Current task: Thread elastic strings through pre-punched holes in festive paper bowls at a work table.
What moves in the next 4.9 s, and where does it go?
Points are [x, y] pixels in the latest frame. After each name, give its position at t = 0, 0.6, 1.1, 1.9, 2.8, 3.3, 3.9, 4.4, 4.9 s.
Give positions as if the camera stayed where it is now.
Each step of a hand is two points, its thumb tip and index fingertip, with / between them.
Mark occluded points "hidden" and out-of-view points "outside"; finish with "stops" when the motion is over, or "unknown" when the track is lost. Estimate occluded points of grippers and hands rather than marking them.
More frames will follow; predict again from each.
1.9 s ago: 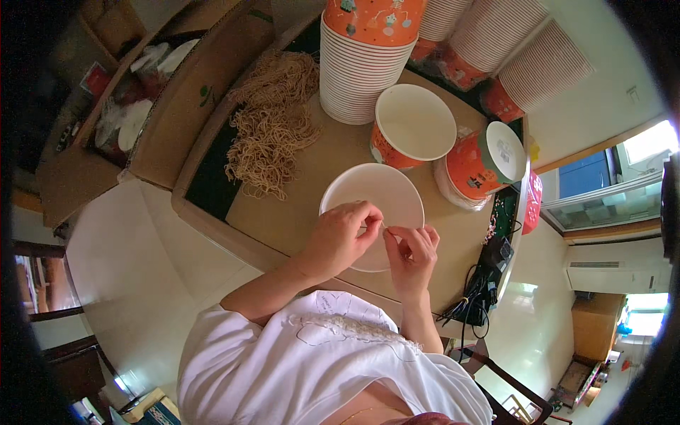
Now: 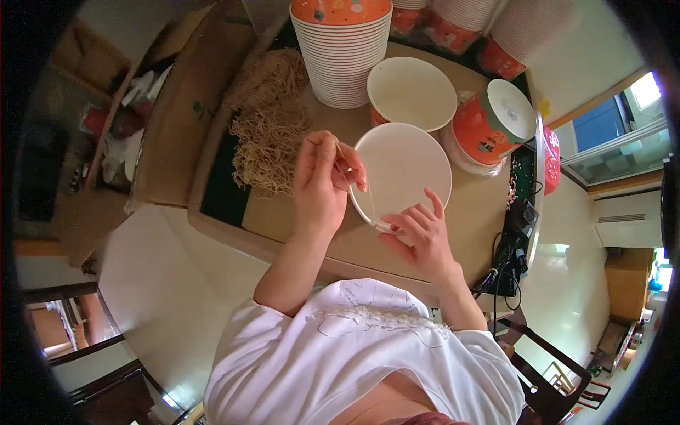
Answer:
orange paper bowl with white inside: [401, 177] [405, 192] [404, 191] [404, 190] [420, 176] [417, 188] [393, 181] [380, 166] [386, 175]
tan elastic string: [368, 189] [385, 205] [386, 196] [385, 194] [397, 215] [435, 213] [469, 218] [400, 200] [383, 199]
left hand: [325, 139]/[337, 139] [355, 160]/[366, 159] [346, 154]/[355, 152] [347, 155]/[355, 152] [384, 228]/[382, 212] [383, 217]/[377, 214] [351, 184]/[348, 167] [388, 208]/[389, 196] [376, 210]/[381, 183]
right hand: [385, 236]/[387, 224] [386, 247]/[390, 240] [381, 245]/[388, 241] [379, 238]/[386, 237] [403, 225]/[406, 223] [523, 213]/[517, 210] [553, 221]/[548, 229] [430, 219]/[430, 215] [396, 224]/[402, 219]

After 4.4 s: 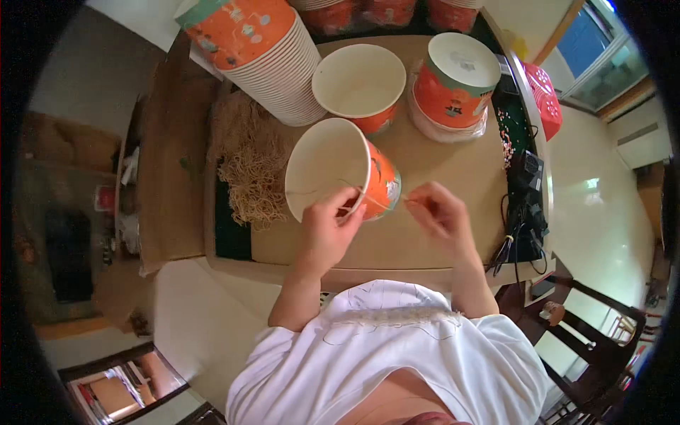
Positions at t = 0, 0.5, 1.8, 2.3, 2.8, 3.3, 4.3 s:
orange paper bowl with white inside: [342, 172] [350, 178] [330, 195] [338, 189] [356, 184] [345, 193] [341, 200]
tan elastic string: [371, 199] [354, 203] [351, 214] [355, 214] [368, 207] [375, 208] [380, 233]
left hand: [363, 209]/[361, 197] [349, 216]/[348, 188] [344, 232]/[342, 191] [353, 237]/[355, 198] [372, 241]/[374, 206] [375, 230]/[376, 203] [376, 227]/[360, 240]
right hand: [407, 208]/[406, 205] [377, 223]/[380, 216] [367, 225]/[369, 219] [369, 230]/[374, 224] [383, 232]/[391, 226] [383, 241]/[390, 235] [386, 245]/[390, 240]

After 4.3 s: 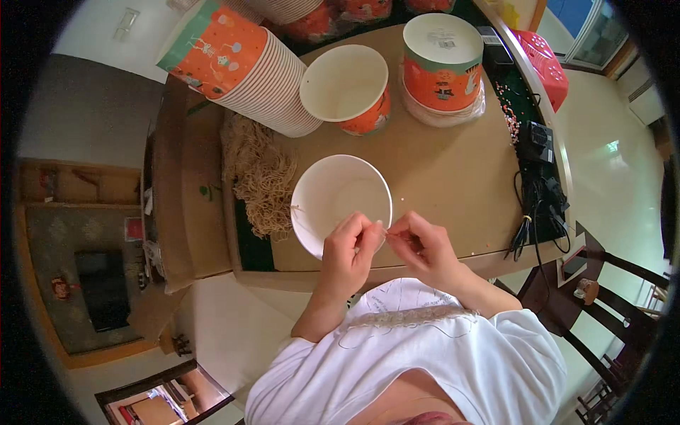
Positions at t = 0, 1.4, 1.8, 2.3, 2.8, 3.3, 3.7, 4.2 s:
tan elastic string: [384, 231] [384, 218] [362, 222] [374, 224] [372, 219] [359, 230] [373, 221] [382, 225]
left hand: [378, 225]/[365, 239] [381, 234]/[375, 209] [365, 233]/[364, 213] [378, 235]/[375, 215] [378, 232]/[376, 211] [373, 233]/[371, 215] [375, 226]/[375, 211] [369, 209]/[367, 209]
right hand: [392, 241]/[395, 236] [395, 218]/[399, 213] [380, 219]/[385, 212] [388, 221]/[394, 214] [391, 220]/[397, 214] [386, 220]/[390, 213] [387, 219]/[391, 212] [396, 214]/[396, 208]

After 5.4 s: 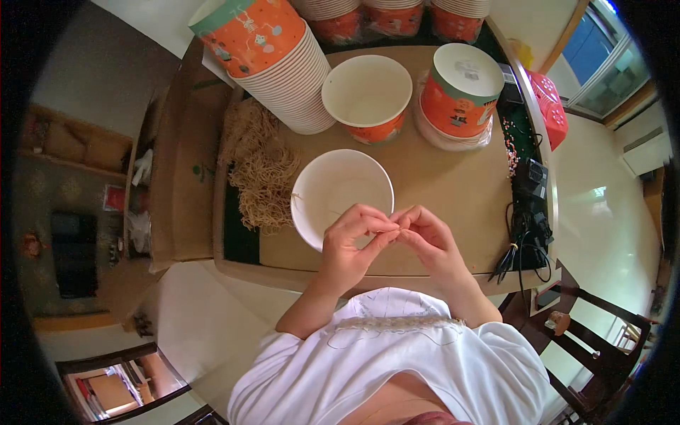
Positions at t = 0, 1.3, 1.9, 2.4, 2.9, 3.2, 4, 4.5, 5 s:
orange paper bowl with white inside: [342, 197] [333, 201] [336, 203] [336, 203] [336, 201] [341, 202] [349, 197] [365, 204] [357, 199]
tan elastic string: [396, 228] [379, 232] [382, 232] [376, 227] [363, 232] [376, 230] [390, 219] [403, 227] [396, 217]
left hand: [395, 239]/[395, 223] [379, 238]/[372, 238] [377, 232]/[373, 237] [372, 237]/[371, 210] [365, 234]/[367, 215] [375, 233]/[378, 216] [383, 216]/[379, 213] [396, 249]/[387, 240] [382, 219]/[377, 210]
right hand: [402, 227]/[400, 226] [384, 246]/[385, 228] [388, 237]/[387, 236] [389, 220]/[391, 217] [378, 224]/[384, 219] [383, 224]/[390, 219] [396, 221]/[397, 212] [406, 213]/[409, 211] [400, 200]/[401, 200]

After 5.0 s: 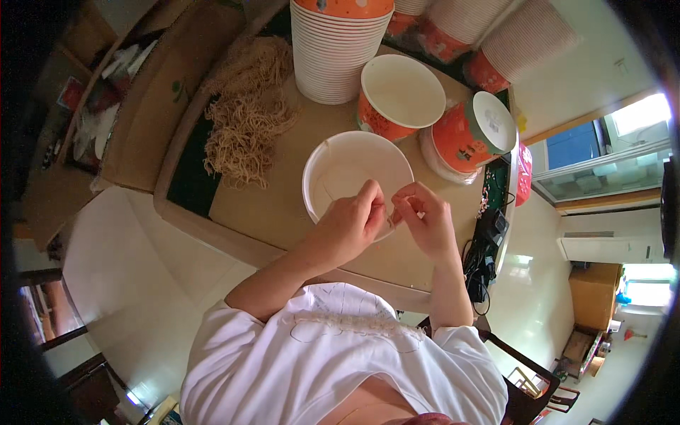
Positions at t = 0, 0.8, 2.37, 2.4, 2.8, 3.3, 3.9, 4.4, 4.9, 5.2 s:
left hand: [377, 213]/[377, 203] [380, 226]/[383, 220] [385, 208]/[392, 205] [385, 210]/[392, 205] [377, 204]/[376, 202] [375, 211]/[372, 209] [370, 217]/[368, 213] stops
right hand: [398, 202]/[398, 202] [397, 208]/[396, 207] [392, 214]/[398, 214] [392, 214]/[398, 213] [384, 219]/[389, 213] [385, 222]/[391, 210] [384, 228]/[387, 223] stops

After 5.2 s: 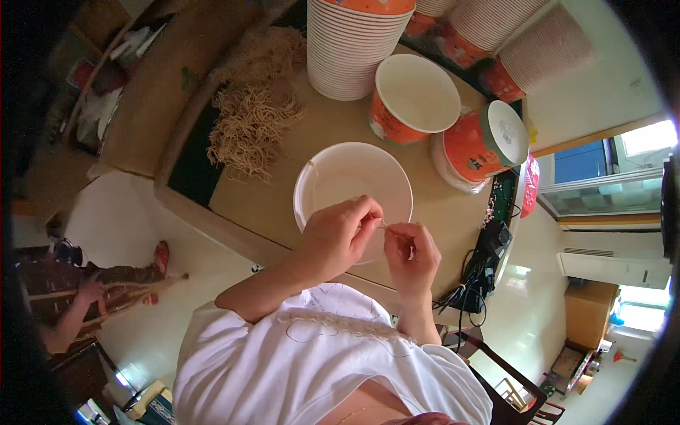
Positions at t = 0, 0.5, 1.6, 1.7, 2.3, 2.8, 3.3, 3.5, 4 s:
orange paper bowl with white inside: [353, 189] [352, 194] [357, 191] [356, 196] [370, 215] [354, 218] [358, 224] [351, 219] [340, 233]
tan elastic string: [384, 226] [390, 229] [388, 221] [320, 202] [395, 231] [385, 210] [371, 196] [324, 160] [285, 244]
left hand: [376, 220]/[373, 218] [380, 221]/[376, 218] [384, 219]/[381, 219] [390, 225]/[387, 223] [379, 225]/[377, 223] [368, 193]/[367, 192] [340, 181]/[348, 146] [315, 148]/[321, 133] [300, 200]/[306, 201]
right hand: [389, 233]/[393, 230] [388, 232]/[391, 228] [394, 231]/[398, 228] [394, 232]/[398, 228] [398, 242]/[403, 235] [394, 235]/[405, 220] [408, 223]/[413, 214] [410, 211]/[411, 206] [388, 208]/[381, 210]

